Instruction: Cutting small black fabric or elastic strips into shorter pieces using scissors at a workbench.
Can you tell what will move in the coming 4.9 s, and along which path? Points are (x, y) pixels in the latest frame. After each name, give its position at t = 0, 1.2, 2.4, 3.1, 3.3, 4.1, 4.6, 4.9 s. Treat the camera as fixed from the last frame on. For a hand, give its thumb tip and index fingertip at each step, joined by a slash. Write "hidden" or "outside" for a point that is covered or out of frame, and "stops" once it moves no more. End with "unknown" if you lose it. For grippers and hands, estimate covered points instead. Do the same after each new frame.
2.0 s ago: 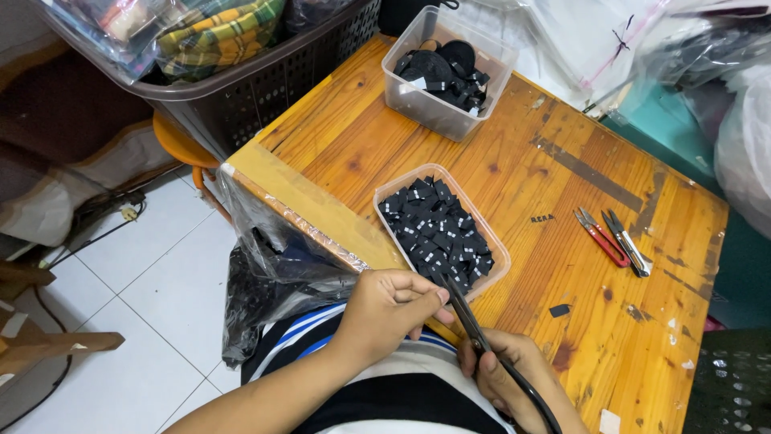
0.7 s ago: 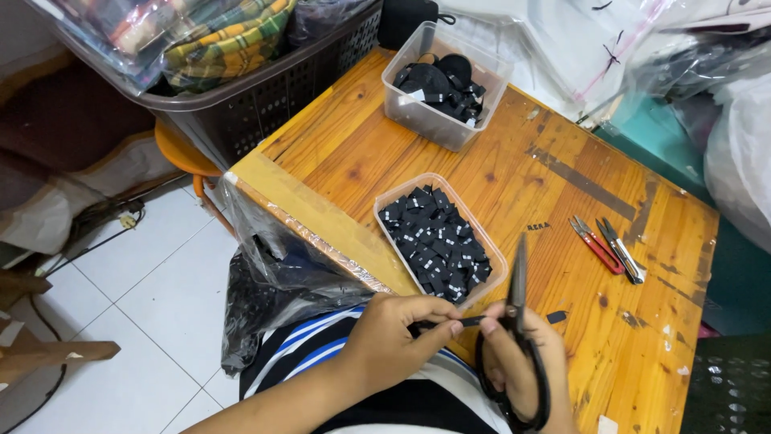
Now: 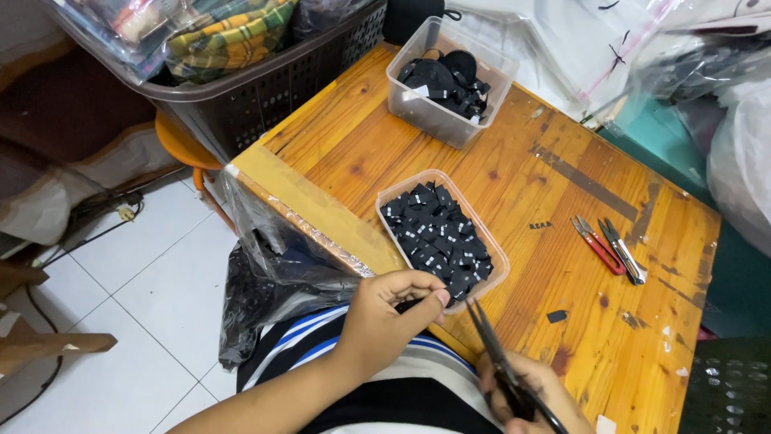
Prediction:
large black scissors: (504, 368) (481, 346) (508, 336) (533, 331) (531, 354) (488, 355) stops
black fabric strip: (441, 301) (447, 294) (459, 313) (476, 321) (451, 295) stops
left hand: (445, 296)/(448, 300) (452, 302)/(456, 311) (460, 314)/(464, 319) (467, 328)/(467, 335) (453, 298)/(459, 303) (454, 308)/(456, 315) (454, 309)/(451, 324) (453, 307)/(451, 327)
right hand: (510, 429)/(481, 391) (467, 358)/(480, 380) (476, 340)/(467, 327) (498, 330)/(499, 329) (536, 416)/(507, 371) (482, 374)/(469, 384) (474, 368)/(469, 388) (469, 366)/(479, 389)

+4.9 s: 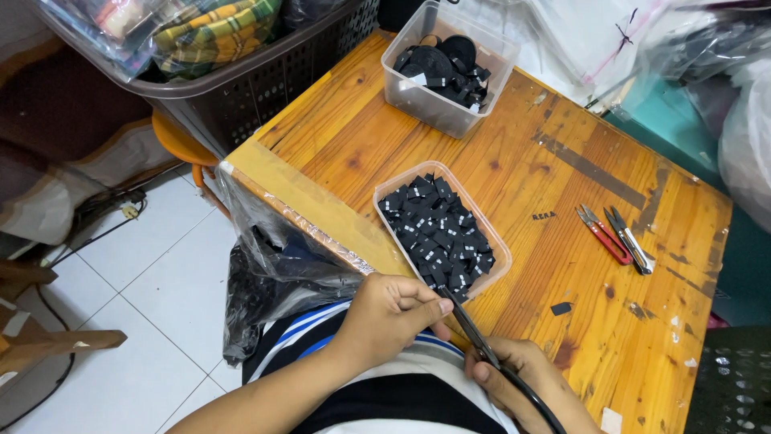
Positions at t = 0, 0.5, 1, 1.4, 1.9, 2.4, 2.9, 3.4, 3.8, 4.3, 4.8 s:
large black scissors: (484, 350) (488, 343) (497, 313) (485, 304) (555, 248) (655, 236) (685, 229) (484, 240) (508, 208) (545, 265) (557, 258)
black fabric strip: (448, 297) (442, 287) (443, 297) (447, 301) (417, 306) (414, 300) (412, 293) (422, 292) (425, 297) (439, 276) (501, 327)
silver thread snips: (629, 240) (629, 240) (629, 240) (629, 240) (629, 240) (632, 224) (659, 214) (573, 232) (480, 251) stops
shallow plastic tub of cut black pieces: (441, 231) (441, 231) (441, 231) (441, 238) (461, 249) (462, 253) (467, 254) (456, 253) (470, 232) (475, 254) (482, 253)
left hand: (451, 304)/(449, 324) (445, 292)/(449, 306) (439, 283)/(438, 299) (441, 299)/(440, 311) (440, 305)/(448, 310) (435, 305)/(454, 270) (437, 285)/(433, 261) (452, 304)/(400, 218) (445, 302)/(441, 244) (439, 287)/(436, 286) (511, 327)/(502, 328)
right hand: (468, 363)/(479, 386) (471, 352)/(473, 375) (460, 317)/(467, 305) (469, 304)/(467, 309) (519, 246)/(533, 254) (622, 244)/(640, 243) (648, 223)/(665, 230) (461, 258)/(471, 247) (480, 215)/(496, 204) (515, 270)/(541, 273) (538, 254)/(548, 264)

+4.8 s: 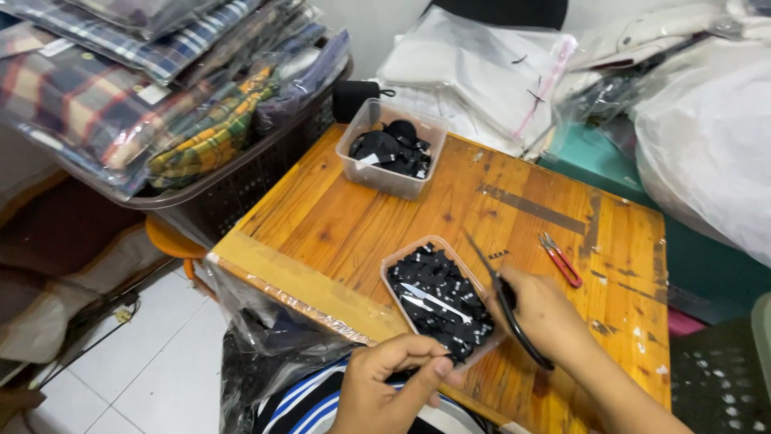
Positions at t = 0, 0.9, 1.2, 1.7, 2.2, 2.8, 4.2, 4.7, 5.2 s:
large black scissors: (504, 295) (500, 307) (528, 348) (496, 354) (489, 352) (492, 340) (500, 355) stops
black fabric strip: (443, 362) (450, 337) (430, 322) (434, 328) (429, 328) (430, 330) (430, 322) (429, 326) (430, 328)
left hand: (448, 360)/(446, 363) (439, 346)/(445, 349) (424, 329)/(435, 327) (428, 333)/(437, 337) (426, 331)/(435, 334) (429, 333)/(436, 334) (425, 332)/(428, 325) (426, 333)/(431, 330) (428, 333)/(433, 332)
right hand: (487, 294)/(498, 301) (463, 333)/(475, 317) (538, 378)/(495, 360) (502, 365)/(495, 383) (480, 367)/(491, 379) (480, 357)/(489, 369) (484, 390)/(495, 382) (468, 393)/(495, 383) (469, 395)/(497, 386)

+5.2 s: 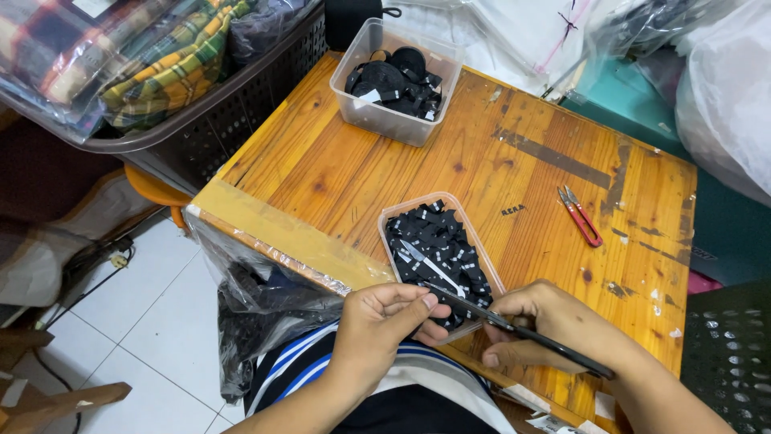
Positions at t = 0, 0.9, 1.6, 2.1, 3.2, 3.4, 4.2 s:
large black scissors: (506, 324) (504, 298) (540, 297) (549, 340) (490, 327) (489, 325) (494, 320)
black fabric strip: (435, 293) (459, 315) (461, 320) (423, 276) (424, 283) (423, 282) (423, 276)
left hand: (433, 299)/(438, 296) (457, 332)/(456, 303) (456, 329)/(464, 329) (416, 288)/(422, 280) (415, 290)/(425, 292) (417, 290)/(426, 292) (415, 281)/(424, 284)
right hand: (475, 364)/(507, 355) (473, 313)/(479, 311) (503, 325)/(513, 309) (516, 366)/(491, 336) (483, 340)/(450, 317) (482, 338)/(449, 316) (473, 342)/(449, 310)

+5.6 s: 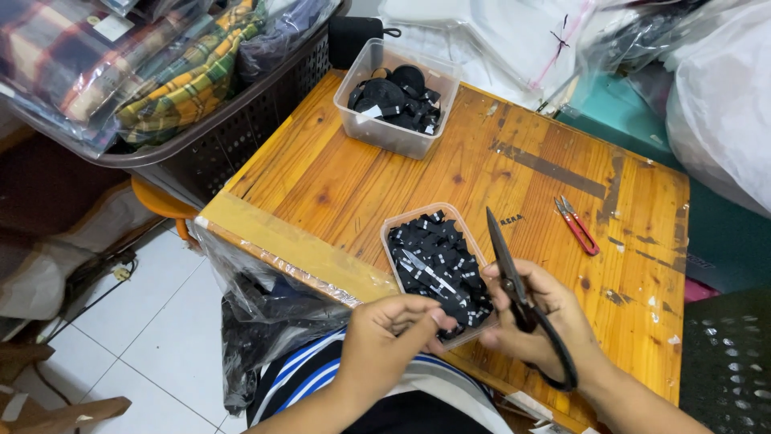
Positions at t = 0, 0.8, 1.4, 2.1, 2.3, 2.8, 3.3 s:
large black scissors: (519, 297) (508, 326) (500, 332) (500, 330) (500, 330) (505, 334) (521, 315)
black fabric strip: (441, 310) (416, 276) (428, 289) (425, 289) (425, 290) (426, 292) (422, 296)
left hand: (442, 317)/(447, 312) (407, 290)/(417, 280) (420, 297)/(432, 291) (423, 294)/(435, 295) (421, 294)/(432, 290) (424, 295)/(437, 297) (423, 295)/(416, 262)
right hand: (479, 339)/(484, 278) (494, 365)/(467, 332) (482, 357)/(463, 342) (477, 344)/(464, 343) (477, 347)/(464, 343) (476, 354)/(467, 348) (507, 345)/(488, 324)

